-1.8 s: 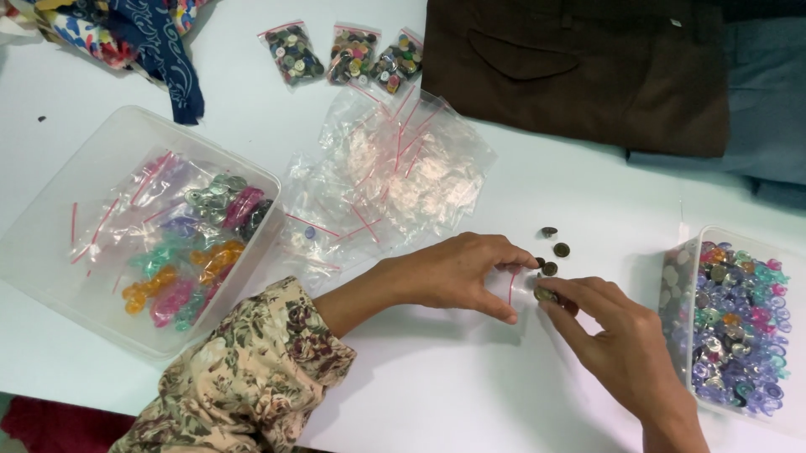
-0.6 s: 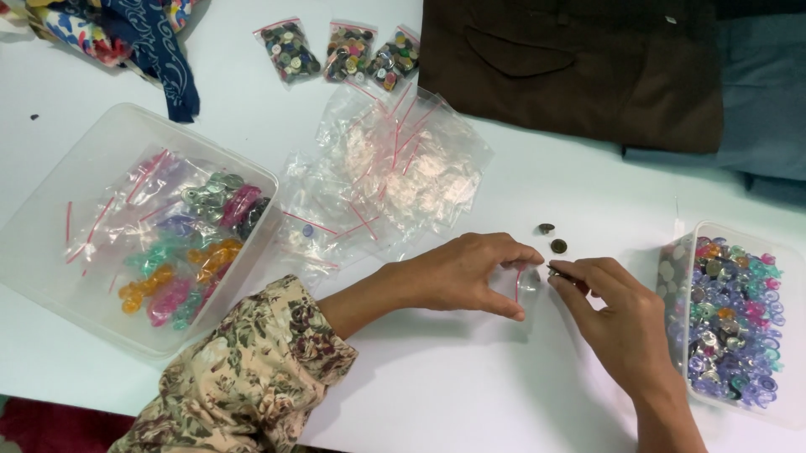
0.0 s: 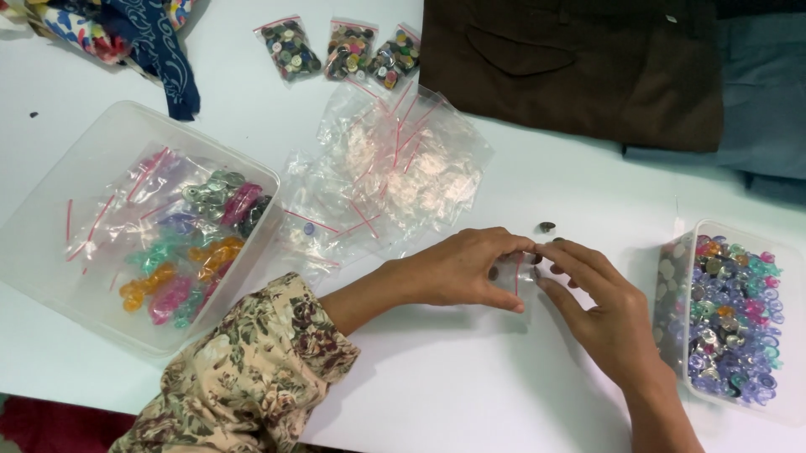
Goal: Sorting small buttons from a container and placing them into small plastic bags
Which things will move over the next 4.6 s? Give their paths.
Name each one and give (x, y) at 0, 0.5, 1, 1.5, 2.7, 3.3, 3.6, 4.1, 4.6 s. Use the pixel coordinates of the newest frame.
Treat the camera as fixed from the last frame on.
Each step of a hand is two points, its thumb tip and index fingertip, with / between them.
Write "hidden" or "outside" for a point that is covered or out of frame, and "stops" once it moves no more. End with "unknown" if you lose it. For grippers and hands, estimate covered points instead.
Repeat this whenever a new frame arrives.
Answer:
small clear zip bag with red seal: (514, 274) (513, 274) (514, 272) (510, 275) (506, 286) (557, 268) (550, 272) (543, 271) (534, 257)
dark round metal button: (555, 268) (527, 274) hidden hidden hidden hidden hidden hidden hidden
left hand: (523, 310)/(540, 263) (521, 306)/(532, 246) (525, 308)/(534, 247) (521, 310)/(531, 246) (531, 295)/(561, 269) (512, 216)/(531, 218) (513, 223)/(530, 224) (524, 286)/(538, 244) (524, 284)/(526, 245)
right hand: (541, 288)/(540, 250) (537, 278)/(535, 265) (542, 283)/(542, 268) (555, 249)/(566, 216) (543, 299)/(540, 284) (585, 273)/(593, 266) (573, 271)/(581, 260) (570, 281)/(576, 266) (544, 282)/(558, 237)

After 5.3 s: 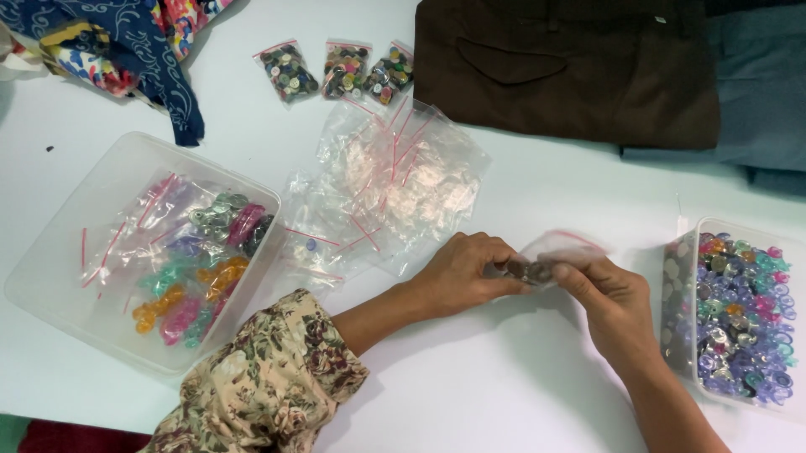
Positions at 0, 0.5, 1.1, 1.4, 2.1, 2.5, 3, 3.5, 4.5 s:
small clear zip bag with red seal: (552, 258) (549, 275) (558, 266) (558, 267) (557, 257) (563, 258) (553, 252) (544, 256) (546, 258)
left hand: (531, 290)/(516, 280) (522, 294)/(519, 288) (534, 302)/(517, 284) (534, 307)/(507, 292) (535, 263)/(541, 265) (536, 272)/(538, 276) (532, 265)/(530, 272) (530, 265)/(528, 264) (530, 279)/(528, 281)
right hand: (552, 266)/(545, 271) (534, 277)/(534, 276) (565, 265)/(561, 284) (561, 268)/(556, 268) (558, 273)/(556, 270) (552, 277)/(556, 279) (553, 271)/(548, 275) (546, 269)/(548, 286) (546, 275)/(550, 278)

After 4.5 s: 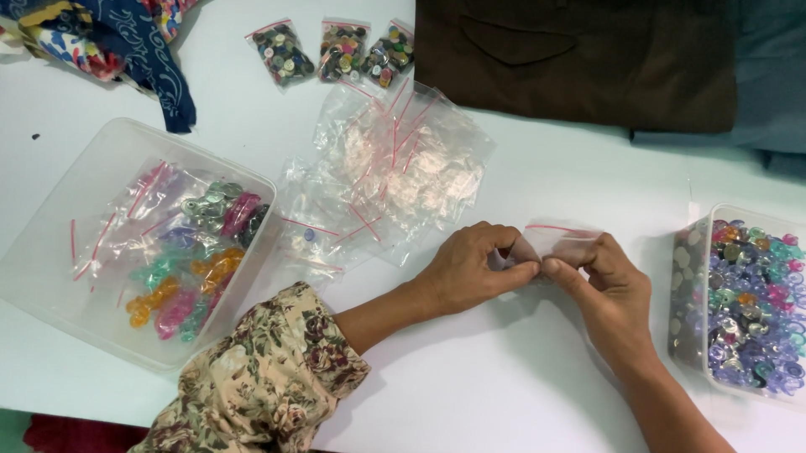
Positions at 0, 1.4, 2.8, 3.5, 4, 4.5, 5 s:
left hand: (532, 270)/(530, 272) (533, 275)/(526, 271) (536, 266)/(530, 254) (540, 273)/(531, 266) (538, 264)/(532, 253) stops
right hand: (549, 266)/(552, 268) (541, 267)/(540, 262) (535, 278)/(532, 268) (553, 273)/(548, 261) (569, 269)/(570, 263) (568, 270)/(569, 264) (563, 272)/(562, 262)

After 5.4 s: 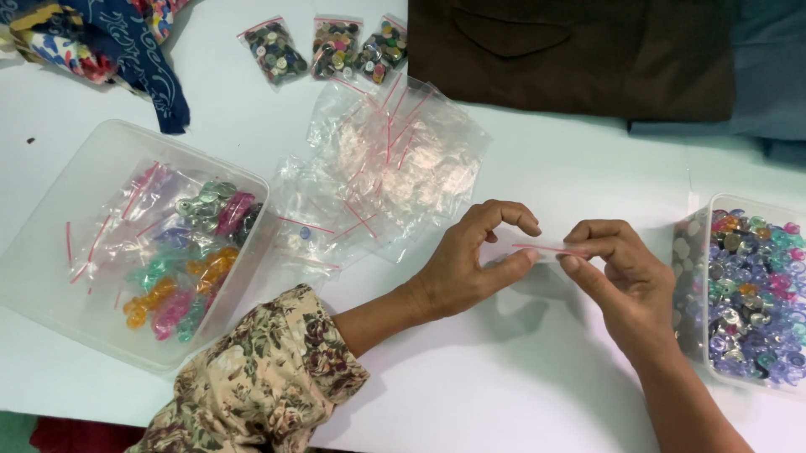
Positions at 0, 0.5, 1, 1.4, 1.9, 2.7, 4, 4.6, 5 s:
small clear zip bag with red seal: (542, 254) (526, 266) (526, 267) (532, 269) (529, 267) (536, 251) outside (50, 219) (98, 227)
left hand: (530, 258)/(534, 234) (539, 273)/(537, 264) (535, 271)/(532, 264) (542, 270)/(540, 265) (538, 265)/(536, 262) (535, 253)/(533, 237) (50, 183)/(21, 173) (143, 256)/(139, 198) (422, 249)/(418, 213)
right hand: (566, 266)/(567, 255) (555, 276)/(555, 266) (564, 269)/(566, 261) (537, 281)/(537, 272) (517, 284)/(519, 284) (526, 276)/(523, 271) (91, 168)/(74, 150) (196, 181)/(182, 188) (505, 202)/(493, 190)

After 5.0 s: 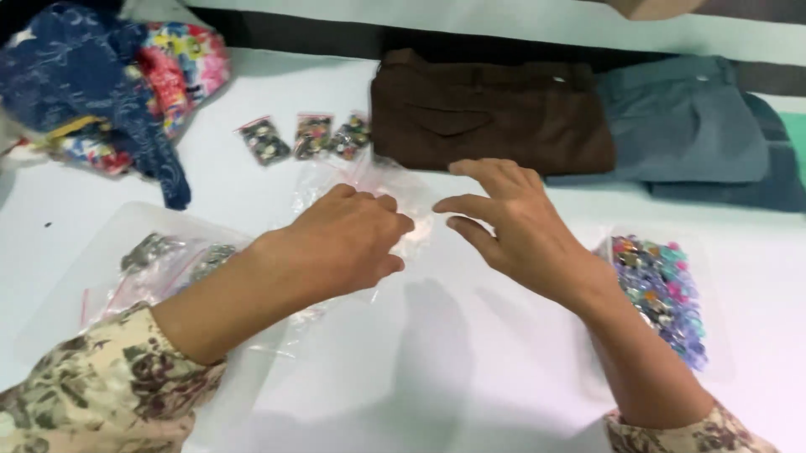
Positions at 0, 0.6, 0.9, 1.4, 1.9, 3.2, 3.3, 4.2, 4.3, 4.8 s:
left hand: (398, 265)/(393, 239) (660, 296)/(667, 279) (647, 305)/(657, 263) (637, 284)/(653, 272) (634, 296)/(649, 285) (669, 296)/(716, 274) (660, 288)/(715, 273) (558, 325)/(567, 335) (621, 326)/(623, 333) (629, 265)/(637, 260)
right hand: (453, 221)/(444, 214) (701, 334)/(698, 279) (677, 309)/(675, 280) (752, 321)/(702, 285) (727, 302)/(680, 289) (719, 327)/(702, 296) (729, 316)/(710, 296) (684, 294)/(664, 285) (678, 294)/(663, 276) (642, 286)/(640, 266)

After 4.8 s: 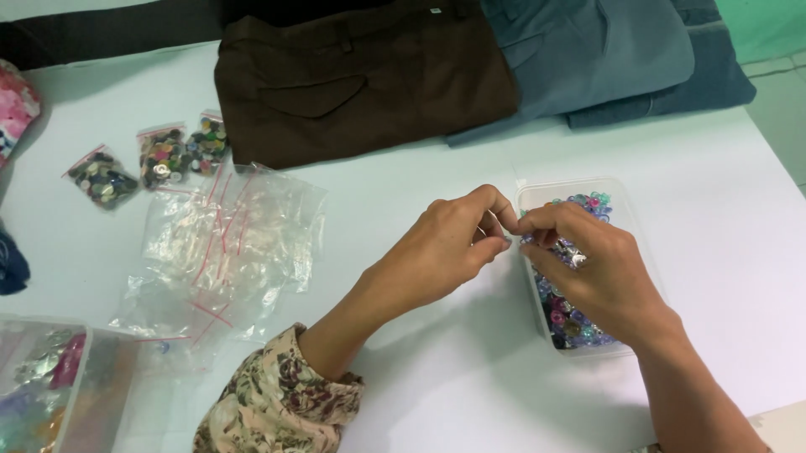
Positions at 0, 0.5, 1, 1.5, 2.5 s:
translucent purple button: (525, 237) (432, 247) hidden hidden (419, 247)
left hand: (500, 240)/(511, 231) (390, 246)/(407, 226) (392, 235)/(406, 222) (486, 229)/(497, 216) (538, 231)/(540, 239)
right hand: (531, 254)/(523, 233) (431, 263)/(426, 254) (428, 257)/(420, 249) (526, 237)/(516, 221) (580, 238)/(564, 225)

